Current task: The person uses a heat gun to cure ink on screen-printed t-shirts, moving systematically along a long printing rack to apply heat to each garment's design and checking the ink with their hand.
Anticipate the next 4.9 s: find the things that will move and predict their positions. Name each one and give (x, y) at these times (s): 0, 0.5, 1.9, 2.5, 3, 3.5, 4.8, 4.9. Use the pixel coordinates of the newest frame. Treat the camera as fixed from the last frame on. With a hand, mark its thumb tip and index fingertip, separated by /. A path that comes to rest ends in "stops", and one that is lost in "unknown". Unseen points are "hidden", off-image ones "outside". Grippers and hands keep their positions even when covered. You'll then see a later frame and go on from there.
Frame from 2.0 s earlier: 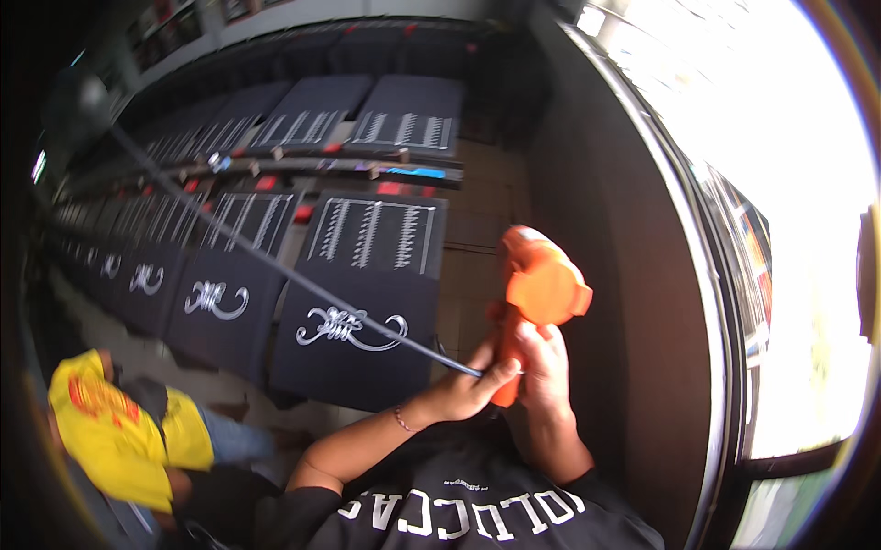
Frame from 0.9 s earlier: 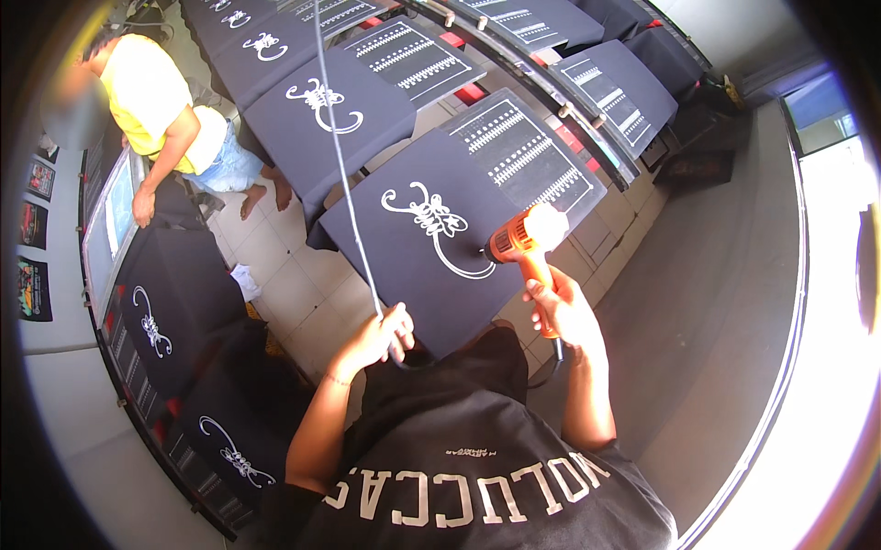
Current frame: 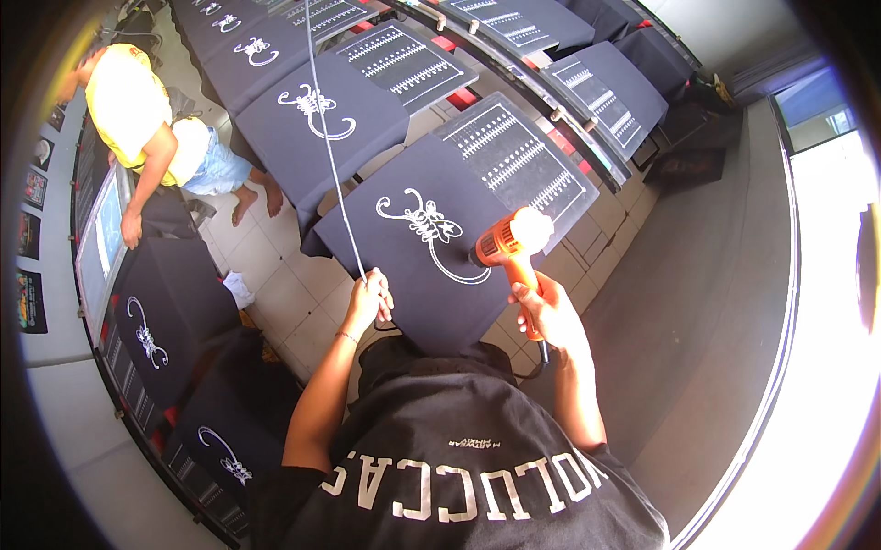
orange heat gun: (515, 243) (520, 243) (499, 266) (474, 253) (456, 235) (455, 209) (469, 232) (469, 230)
gray power cord: (328, 144) (317, 138) hidden (331, 151) (328, 146) (305, 156) (271, 78) (261, 78)
right hand: (514, 285)/(513, 287) (517, 285)/(517, 290) (503, 311)/(501, 313) (479, 299)/(482, 300) (465, 279)/(468, 283) (463, 252)/(463, 256) (438, 261)/(438, 271) (438, 260)/(438, 270)

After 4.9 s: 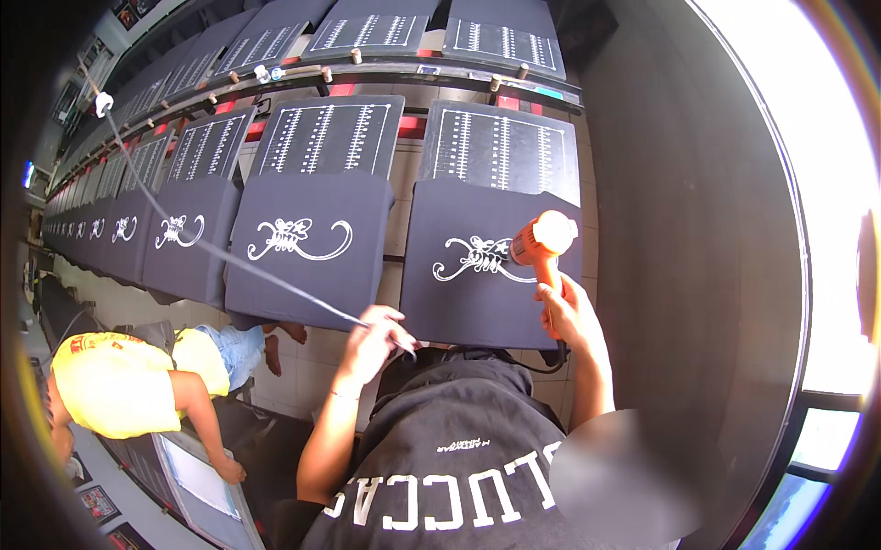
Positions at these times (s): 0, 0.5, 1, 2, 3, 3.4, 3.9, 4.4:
orange heat gun: (544, 243) (547, 227) (531, 231) (517, 245) (512, 223) (500, 220) (500, 230) (474, 218)
gray power cord: (237, 261) (239, 222) (224, 227) (233, 213) (228, 208) (224, 218) stops
left hand: (389, 326)/(401, 328) (343, 290)/(355, 295) (318, 285)/(323, 295) stops
right hand: (544, 285)/(544, 290) (547, 268)/(548, 274) (539, 271)/(536, 274) (523, 291)/(523, 287) (519, 264)/(517, 266) (512, 262)/(510, 264) (509, 274)/(508, 274) (487, 259)/(489, 263)

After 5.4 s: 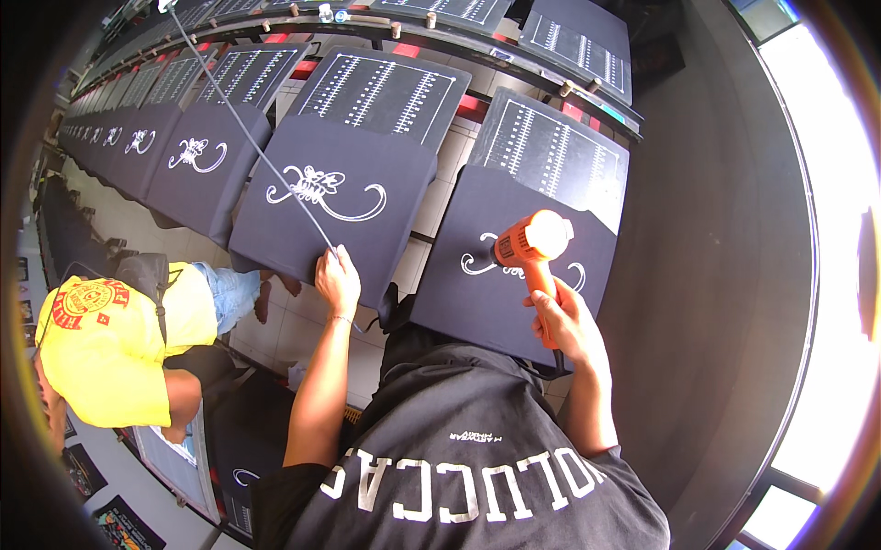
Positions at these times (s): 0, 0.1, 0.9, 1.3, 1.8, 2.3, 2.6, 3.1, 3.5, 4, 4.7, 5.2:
orange heat gun: (534, 245) (535, 245) (500, 261) (501, 244) (516, 262) (504, 265) (514, 237) (548, 232) (477, 227) (312, 189) (362, 158) (375, 157)
gray power cord: (259, 151) (258, 152) (261, 155) (254, 156) (253, 156) (256, 151) (250, 152) (251, 143) (234, 142) (199, 143) (199, 132) (206, 136)
left hand: (341, 246)/(339, 258) (340, 246)/(339, 258) (342, 247)/(339, 257) (342, 247)/(340, 258) (342, 248)/(340, 257) (341, 247)/(339, 258) (342, 247)/(338, 257) (342, 248)/(341, 256) (329, 257)/(336, 276) (299, 272)/(300, 279) (276, 265)/(287, 262) (207, 177)/(204, 171)
right hand: (537, 293)/(531, 289) (539, 294)/(534, 290) (510, 308)/(506, 303) (507, 296)/(504, 289) (524, 311)/(519, 302) (516, 311)/(511, 301) (519, 284)/(516, 285) (542, 281)/(541, 281) (472, 307)/(474, 268) (312, 245)/(324, 251) (345, 210)/(355, 228) (350, 208)/(361, 223)

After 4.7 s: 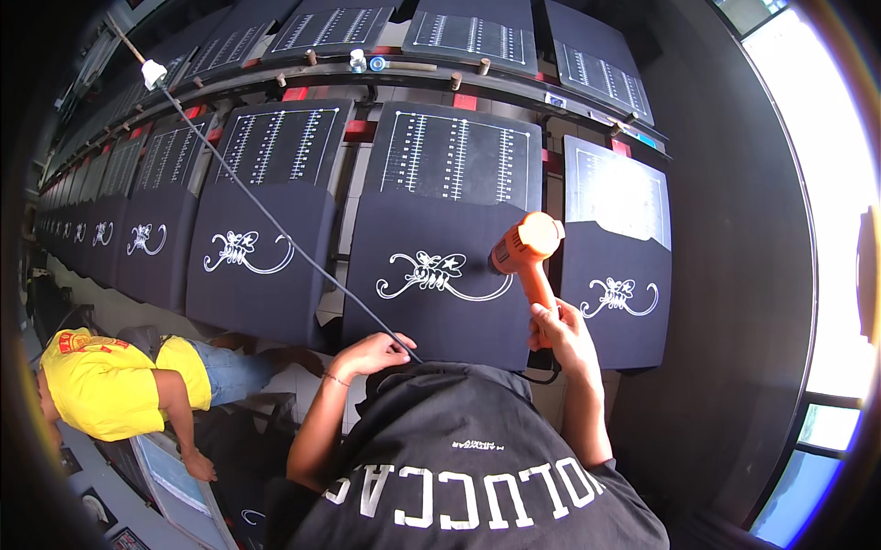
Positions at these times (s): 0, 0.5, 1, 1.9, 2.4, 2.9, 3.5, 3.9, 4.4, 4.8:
orange heat gun: (527, 249) (534, 244) (544, 255) (514, 283) (479, 274) (479, 248) (487, 245) (491, 236) (465, 237) (464, 244)
left hand: (407, 358)/(413, 350) (266, 273)/(258, 266) unknown
right hand: (533, 304)/(534, 314) (532, 300)/(532, 308) (544, 308)/(542, 316) (522, 345)/(522, 347) (493, 337)/(495, 338) (486, 312)/(486, 313) (502, 303)/(501, 306) (497, 294)/(498, 301) (479, 297)/(480, 299) (483, 303)/(483, 304)

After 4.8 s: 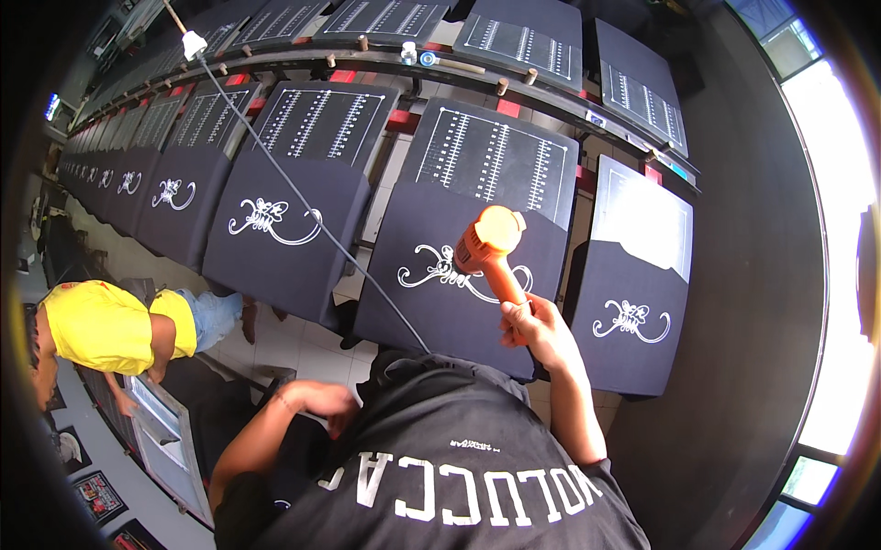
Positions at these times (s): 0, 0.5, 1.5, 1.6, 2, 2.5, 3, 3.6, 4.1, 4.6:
orange heat gun: (491, 243) (494, 238) (466, 226) (455, 231) (433, 224) (447, 229) (469, 253) (490, 259) (445, 249) (435, 258)
gray power cord: (306, 205) (306, 205) (306, 205) (306, 205) (306, 205) (306, 205) (294, 204) (243, 207) (258, 198) (252, 204)
left hand: (350, 417)/(351, 425) (335, 475)/(333, 477) (357, 480)/(352, 486) (359, 481)/(353, 486) (349, 476)/(342, 483) (330, 445)/(319, 455) (308, 235)/(328, 243) (307, 278)/(303, 282) stops
right hand: (502, 303)/(501, 305) (503, 302)/(502, 305) (477, 285)/(479, 287) (476, 284)/(476, 288) (451, 279)/(455, 285) (469, 284)/(471, 289) (490, 308)/(490, 315) (501, 321)/(501, 320) (466, 306)/(469, 308) (462, 310)/(467, 316)

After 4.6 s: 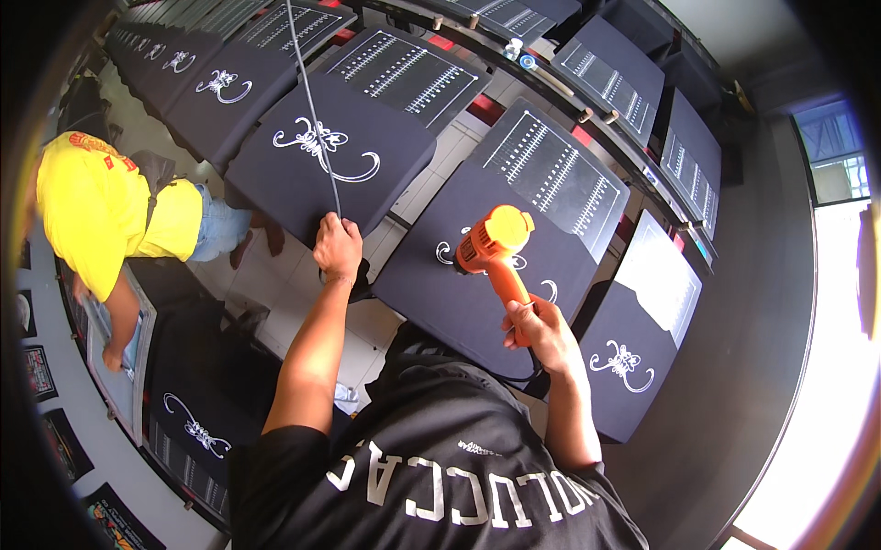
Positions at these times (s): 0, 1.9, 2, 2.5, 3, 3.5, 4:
orange heat gun: (497, 243) (462, 237) (473, 246) (559, 295) (594, 292) (586, 292) (566, 299)
gray power cord: (315, 124) (317, 130) (315, 124) (338, 109) (323, 103) (385, 67) (385, 67)
left hand: (344, 220)/(336, 222) (344, 220)/(335, 223) (343, 219)/(335, 222) (342, 217)/(331, 221) (337, 223)/(339, 213) (385, 191)/(391, 157) (381, 211)/(389, 181)
right hand: (509, 301)/(504, 308) (485, 297)/(483, 306) (498, 305)/(495, 312) (561, 351)/(552, 351) (584, 344)/(569, 342) (574, 344)/(557, 347) (523, 342)/(517, 340)

